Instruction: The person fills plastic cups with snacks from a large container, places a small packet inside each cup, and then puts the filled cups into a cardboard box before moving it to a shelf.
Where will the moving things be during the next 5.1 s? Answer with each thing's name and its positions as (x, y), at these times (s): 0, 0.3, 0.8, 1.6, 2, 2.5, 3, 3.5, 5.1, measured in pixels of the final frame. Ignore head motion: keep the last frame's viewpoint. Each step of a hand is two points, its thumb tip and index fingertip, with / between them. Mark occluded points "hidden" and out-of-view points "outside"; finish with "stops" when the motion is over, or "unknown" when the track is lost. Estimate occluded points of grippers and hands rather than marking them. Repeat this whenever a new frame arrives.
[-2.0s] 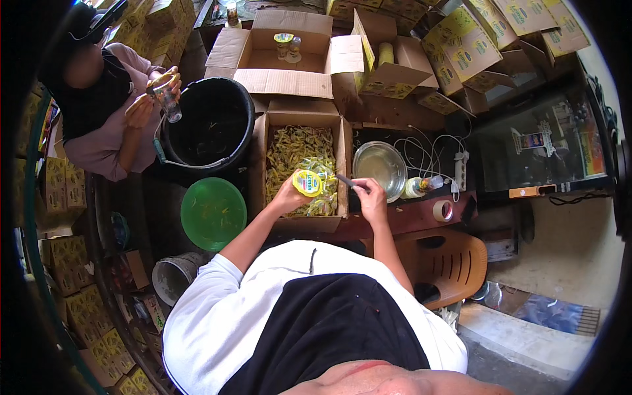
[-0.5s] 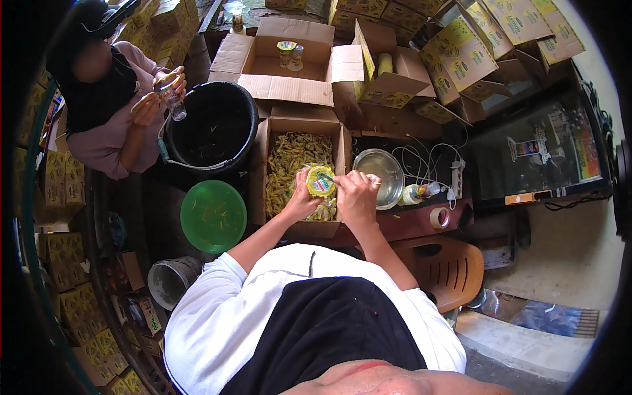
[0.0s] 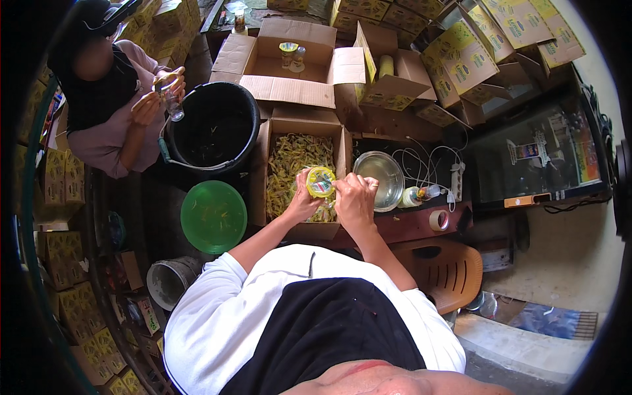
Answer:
clear plastic cup with yellow lid: (320, 183) (320, 182) (310, 170) (232, 139) (233, 142) (230, 144) (223, 139) (223, 137) (221, 122)
small metal blade: (329, 183) (330, 182) (340, 175) (376, 210) (370, 220) (366, 223) (368, 227) (367, 225) (369, 218)
left hand: (322, 198)/(315, 169) (322, 196)/(315, 169) (315, 183)/(306, 157) (241, 144)/(220, 139) (238, 152)/(227, 140) (229, 153)/(228, 138) (222, 147)/(219, 129) (223, 145)/(219, 127) (228, 131)/(212, 125)
right hand: (339, 188)/(336, 185) (338, 188)/(334, 185) (354, 182)/(353, 179) (381, 215)/(383, 211) (376, 227)/(377, 223) (373, 228)/(374, 224) (367, 229)/(368, 224) (365, 228)/(366, 224) (370, 220)/(372, 214)

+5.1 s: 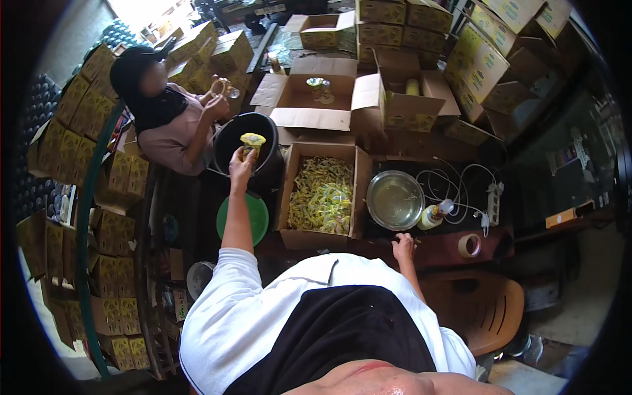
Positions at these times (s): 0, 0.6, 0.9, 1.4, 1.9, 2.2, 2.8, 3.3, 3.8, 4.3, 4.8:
clear plastic cup with yellow lid: (251, 144) (353, 205) (371, 215) (382, 221) (385, 221) (368, 225) (357, 222) (362, 227) (373, 232) (378, 236) (377, 230)
left hand: (255, 151)/(245, 147) (354, 219)/(351, 198) (371, 228)/(371, 205) (383, 234)/(383, 216) (385, 231)/(381, 218) (374, 234)/(367, 219) (364, 231)/(355, 215) (370, 236)/(361, 220) (382, 241)/(374, 223) (380, 247)/(377, 230) (381, 239)/(373, 225)
right hand: (393, 242)/(396, 237) (383, 212)/(384, 205) (374, 212)/(377, 201) (387, 212)/(386, 209) (388, 204)/(386, 207) (409, 197)/(409, 203) (412, 202)/(412, 209) (414, 211)/(414, 216) (375, 228)/(380, 223) (380, 227)/(385, 226) (381, 209)/(384, 217)

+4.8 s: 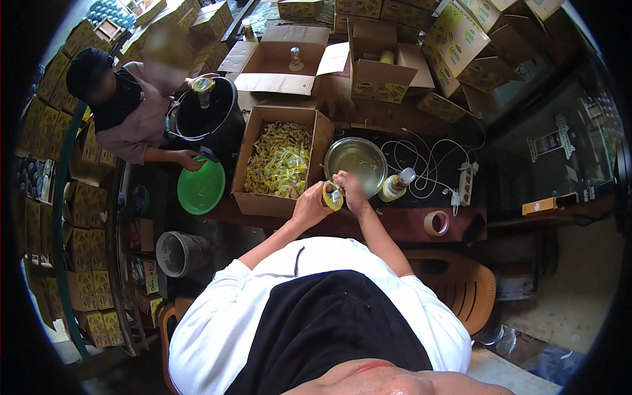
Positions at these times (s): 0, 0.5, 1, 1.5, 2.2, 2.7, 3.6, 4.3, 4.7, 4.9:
clear plastic cup with yellow lid: (332, 197) (295, 181) (280, 180) (287, 173) (282, 192) (287, 171) (283, 155) (280, 154) (288, 176) (287, 185)
left hand: (335, 206)/(327, 191) (303, 193)/(291, 176) (285, 190)/(278, 174) (286, 186)/(282, 166) (280, 203)/(286, 182) (285, 177)/(284, 160) (284, 163)/(283, 144) (284, 165)/(280, 146) (284, 186)/(290, 164) (283, 196)/(288, 175)
right hand: (337, 175)/(340, 183) (310, 170)/(310, 163) (279, 174)/(287, 175) (295, 162)/(292, 166) (289, 183)/(295, 189) (307, 159)/(301, 160) (367, 136)/(359, 138) (288, 153)/(296, 147) (290, 173)/(299, 174) (289, 180)/(296, 185)

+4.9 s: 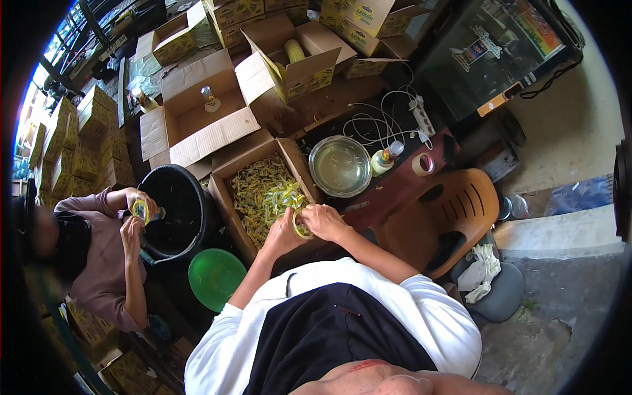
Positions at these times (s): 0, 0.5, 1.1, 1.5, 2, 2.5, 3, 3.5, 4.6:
clear plastic cup with yellow lid: (302, 224) (317, 220) (279, 221) (282, 228) (306, 216) (307, 201) (311, 209) (309, 212) (299, 209)
small metal blade: (359, 207) (359, 207) (359, 207) (359, 207) (359, 207) (359, 207) (359, 207) (361, 203) (322, 215)
left hand: (307, 236)/(296, 215) (325, 230)/(317, 212) (297, 228)/(275, 215) (300, 233)/(281, 225) (322, 221)/(303, 211) (324, 204)/(303, 194) (328, 212)/(307, 203) (328, 214)/(302, 206) (309, 222)/(292, 210)
right hand: (301, 220)/(309, 219) (319, 205)/(322, 216) (309, 218)/(301, 198) (339, 184)/(340, 166) (337, 187)/(335, 180) (367, 200)/(363, 188) (358, 215)/(359, 207) (356, 212)/(356, 205) (328, 214)/(324, 212)

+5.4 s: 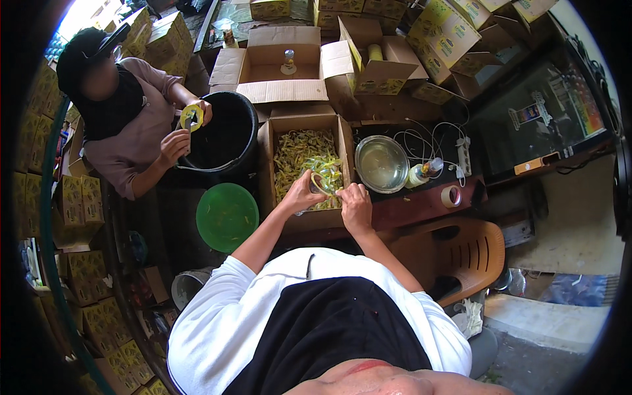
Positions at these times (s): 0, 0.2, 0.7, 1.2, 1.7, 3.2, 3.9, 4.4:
clear plastic cup with yellow lid: (320, 186) (315, 191) (312, 187) (314, 182) (310, 180) (315, 191) (301, 185) (298, 182)
small metal blade: (333, 194) (330, 196) (326, 194) (326, 192) (324, 190) (329, 184) (350, 181) (382, 166)
left hand: (327, 197)/(318, 181) (323, 201)/(318, 184) (315, 197)/(313, 178) (318, 194)/(311, 177) (309, 190)/(307, 172) (315, 203)/(311, 186) (310, 198)/(304, 174) (307, 196)/(298, 170)
right hand: (341, 197)/(339, 194) (339, 200)/(337, 197) (333, 199)/(332, 198) (334, 196)/(331, 194) (332, 195)/(329, 194) (328, 196)/(330, 194) (335, 196)/(345, 187) (369, 169)/(376, 169)

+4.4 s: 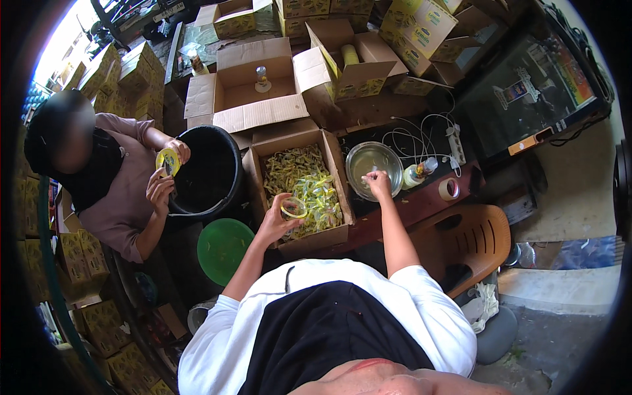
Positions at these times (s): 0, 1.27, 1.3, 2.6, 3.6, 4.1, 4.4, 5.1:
clear plastic cup with yellow lid: (292, 208) (297, 198) (298, 198) (300, 204) (316, 203) (316, 208) (319, 207) (313, 214)
small metal blade: (374, 171) (318, 201) (316, 203) (317, 208) (334, 197) (326, 196) (328, 192) (313, 194)
left hand: (304, 221)/(290, 196) (308, 207)/(292, 187) (308, 208)/(291, 188) (309, 214)/(303, 192) (318, 219)/(318, 214) (319, 221)/(322, 219) (323, 220)/(324, 217) (316, 223)/(316, 217)
right hand: (362, 178)/(369, 177) (327, 207)/(324, 202) (328, 209)/(324, 204) (330, 211)/(327, 208) (334, 210)/(335, 203) (332, 206)/(331, 198) (333, 202)/(331, 196) (320, 204)/(317, 199)

